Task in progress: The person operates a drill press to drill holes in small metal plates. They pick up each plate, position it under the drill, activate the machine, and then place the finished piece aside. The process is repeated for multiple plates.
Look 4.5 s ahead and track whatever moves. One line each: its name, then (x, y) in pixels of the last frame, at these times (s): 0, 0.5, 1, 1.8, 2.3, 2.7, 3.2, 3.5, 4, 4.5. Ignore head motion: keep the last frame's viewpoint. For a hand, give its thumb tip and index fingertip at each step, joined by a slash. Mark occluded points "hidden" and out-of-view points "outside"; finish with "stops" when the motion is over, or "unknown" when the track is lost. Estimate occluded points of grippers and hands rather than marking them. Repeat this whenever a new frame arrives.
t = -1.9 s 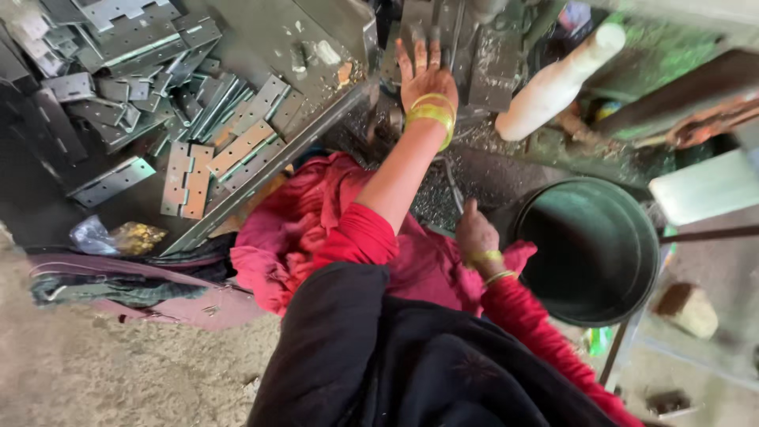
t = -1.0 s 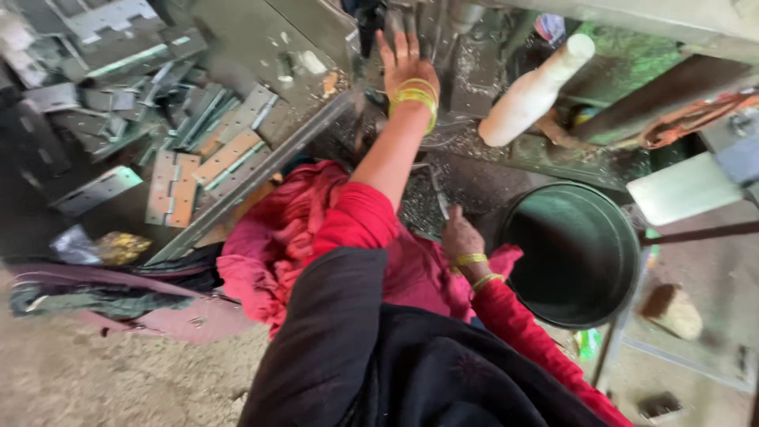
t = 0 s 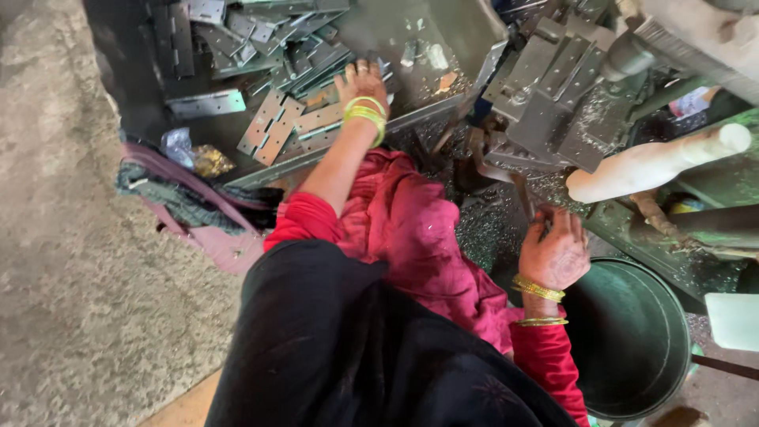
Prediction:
metal drill press lever: (525, 199) (503, 181) (490, 200) (481, 225) (479, 231) (479, 230) (482, 232) (496, 224) (494, 227) (516, 206)
steel hinge plate: (356, 81) (359, 59) (491, 139) (499, 139) (513, 126) (525, 117) (536, 110) (551, 92) (561, 73) (543, 117)
left hand: (381, 93)/(369, 55) (342, 63)/(352, 45) (492, 143)/(500, 136) (478, 163)/(491, 140) (499, 148)/(501, 128) (503, 141)/(509, 118) (505, 136)/(516, 112) (504, 132)/(516, 118) (535, 109)/(530, 98) (502, 149)/(520, 125)
right hand: (538, 213)/(546, 208) (514, 199)/(523, 198) (495, 216)/(507, 215) (468, 241)/(496, 219) (472, 252)/(483, 245) (473, 249)/(491, 240) (475, 247)/(496, 239) (487, 243)/(501, 241) (488, 239)/(505, 242) (534, 212)/(552, 202)

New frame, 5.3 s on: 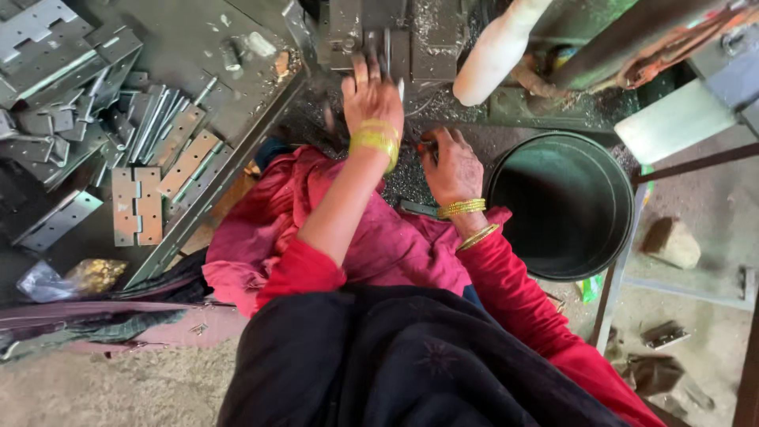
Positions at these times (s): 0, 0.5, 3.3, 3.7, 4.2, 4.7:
metal drill press lever: (417, 145) (433, 153) (421, 181) (421, 181) (404, 143) (419, 176)
white plastic bottle: (498, 47) (498, 47) (498, 47) (493, 63) (499, 43) (499, 43)
steel hinge plate: (387, 57) (394, 39) hidden (360, 44) (365, 40) (382, 31)
left hand: (399, 84)/(378, 73) (394, 74)/(392, 80) unknown
right hand: (427, 150)/(431, 139) (428, 167)/(439, 148) (414, 183)/(415, 174) (452, 82)/(489, 71) (399, 182)/(412, 141) (416, 195)/(429, 185)

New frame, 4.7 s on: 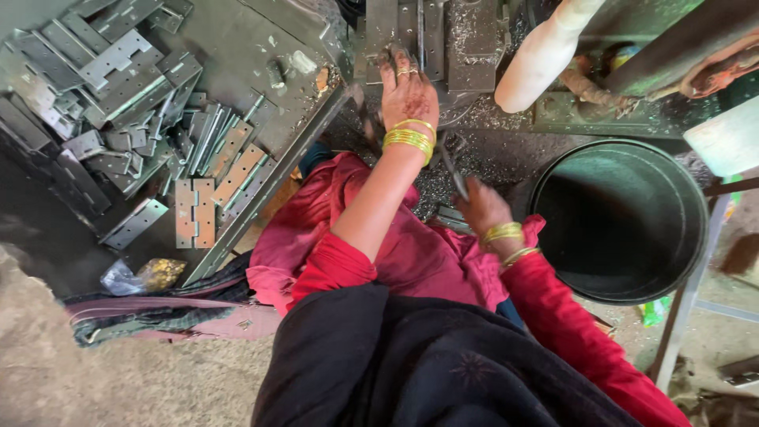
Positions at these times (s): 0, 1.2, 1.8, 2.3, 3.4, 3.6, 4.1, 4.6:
metal drill press lever: (458, 180) (463, 166) (464, 163) (458, 136) (451, 127) (451, 125) (458, 116) (450, 125)
steel hinge plate: (420, 42) (425, 1) outside stops
steel hinge plate: hidden hidden hidden hidden (180, 125) (188, 132) (199, 146) (347, 65)
left hand: (421, 86)/(410, 70) (417, 71)/(415, 46) (381, 88)/(378, 60) (228, 122)/(214, 110) (212, 146)/(180, 113) (206, 142)/(198, 128) (241, 166)/(198, 142) (336, 114)/(335, 100)
right hand: (455, 199)/(469, 190) (459, 188)/(474, 185) (476, 164)/(488, 145) (479, 112)/(487, 107) (467, 112)/(476, 106) (467, 114)/(476, 107) (463, 117)/(476, 110) (461, 121)/(472, 117)

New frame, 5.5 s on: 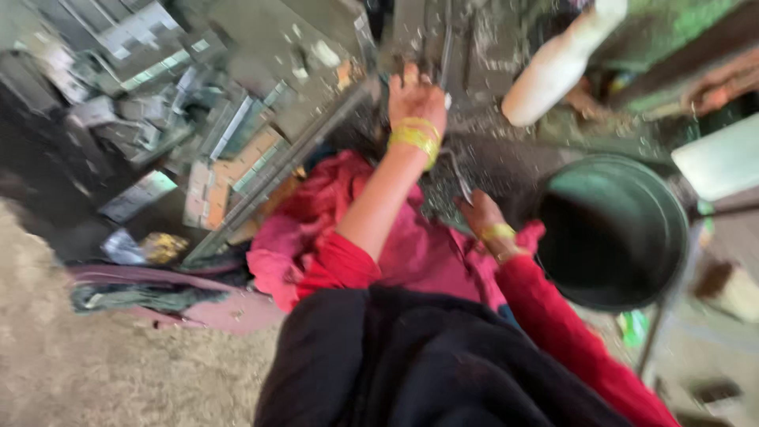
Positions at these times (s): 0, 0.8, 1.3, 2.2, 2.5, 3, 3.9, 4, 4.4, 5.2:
metal drill press lever: (463, 187) (460, 185) (461, 180) (463, 143) (474, 145) (464, 162) (461, 179) stops
steel hinge plate: (441, 62) (440, 38) (445, 25) (442, 83) (458, 42) (443, 52) (441, 40) (441, 37) (440, 34) outside
left hand: (439, 99)/(436, 98) (437, 89)/(437, 90) (435, 77)/(433, 68) (430, 107)/(429, 90) (464, 60)/(464, 43) (446, 83)/(437, 74) (437, 77)/(433, 45) (437, 82)/(432, 55) (435, 76)/(437, 44) (444, 48)/(435, 32)
right hand: (457, 194)/(467, 198) (455, 192)/(470, 196) (455, 196)/(469, 201) (472, 142)/(480, 129) (476, 146)/(482, 136) (456, 173)/(472, 154) (455, 190)/(473, 190) (452, 190)/(469, 192) (456, 188)/(471, 190) (453, 194)/(468, 192)

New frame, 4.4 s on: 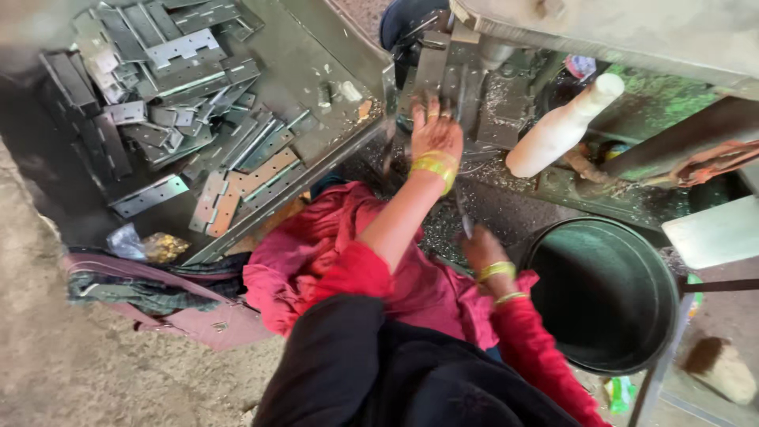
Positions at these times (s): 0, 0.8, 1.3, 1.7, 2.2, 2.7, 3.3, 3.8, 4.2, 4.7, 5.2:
metal drill press lever: (464, 218) (460, 222) (481, 174) (481, 152) (483, 151) (476, 157) (464, 160) (463, 158) (466, 161) (464, 170) (470, 179)
steel hinge plate: (460, 93) (457, 61) (452, 79) stops
left hand: (450, 126)/(454, 99) (460, 103)/(453, 88) (305, 157)/(298, 144) (277, 180)/(268, 161) (282, 174)/(271, 157) (281, 181)/(265, 164) (265, 188)/(250, 169) (263, 170)/(245, 152) (259, 163)/(242, 147) (255, 177)/(251, 166) (255, 193)/(233, 187)
right hand: (457, 232)/(471, 236) (454, 238)/(468, 238) (487, 191)/(499, 176) (496, 160)/(504, 149) (495, 156)/(502, 149) (492, 164)/(494, 160) (474, 172)/(472, 164) (464, 170)/(465, 162) (469, 177)/(464, 166) (479, 199)/(473, 187) (463, 212)/(461, 201)

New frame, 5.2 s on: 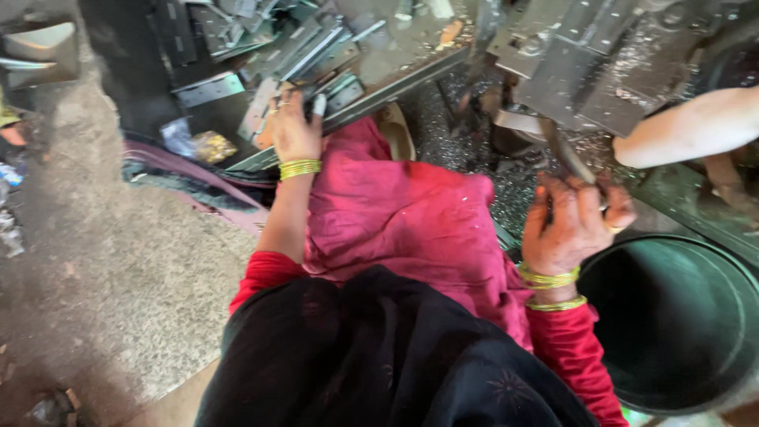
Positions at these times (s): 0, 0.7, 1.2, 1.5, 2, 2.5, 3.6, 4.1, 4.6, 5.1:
metal drill press lever: (567, 154) (558, 178) (567, 166) (567, 187) (559, 186) (560, 202) (540, 206) (541, 205) stops
steel hinge plate: (336, 95) (348, 95) (570, 81) (592, 92) (582, 85) (594, 79) (592, 60) (607, 38) (622, 19) outside
left hand: (319, 104)/(299, 92) (333, 108)/(326, 84) (547, 89)/(561, 58) (554, 115)/(563, 90) (568, 112)/(569, 95) (588, 130)/(597, 83) (568, 102)/(567, 89) (578, 85)/(568, 80) (588, 53)/(601, 21) (597, 40)/(605, 20)
right hand: (542, 192)/(543, 179) (536, 223)/(547, 204) (567, 200)/(598, 182) (561, 211)/(589, 194) (548, 213)/(578, 197) (542, 215)/(573, 200) (534, 235)/(551, 224) (541, 233)/(553, 226) (537, 232)/(552, 222) (536, 229)/(544, 220)

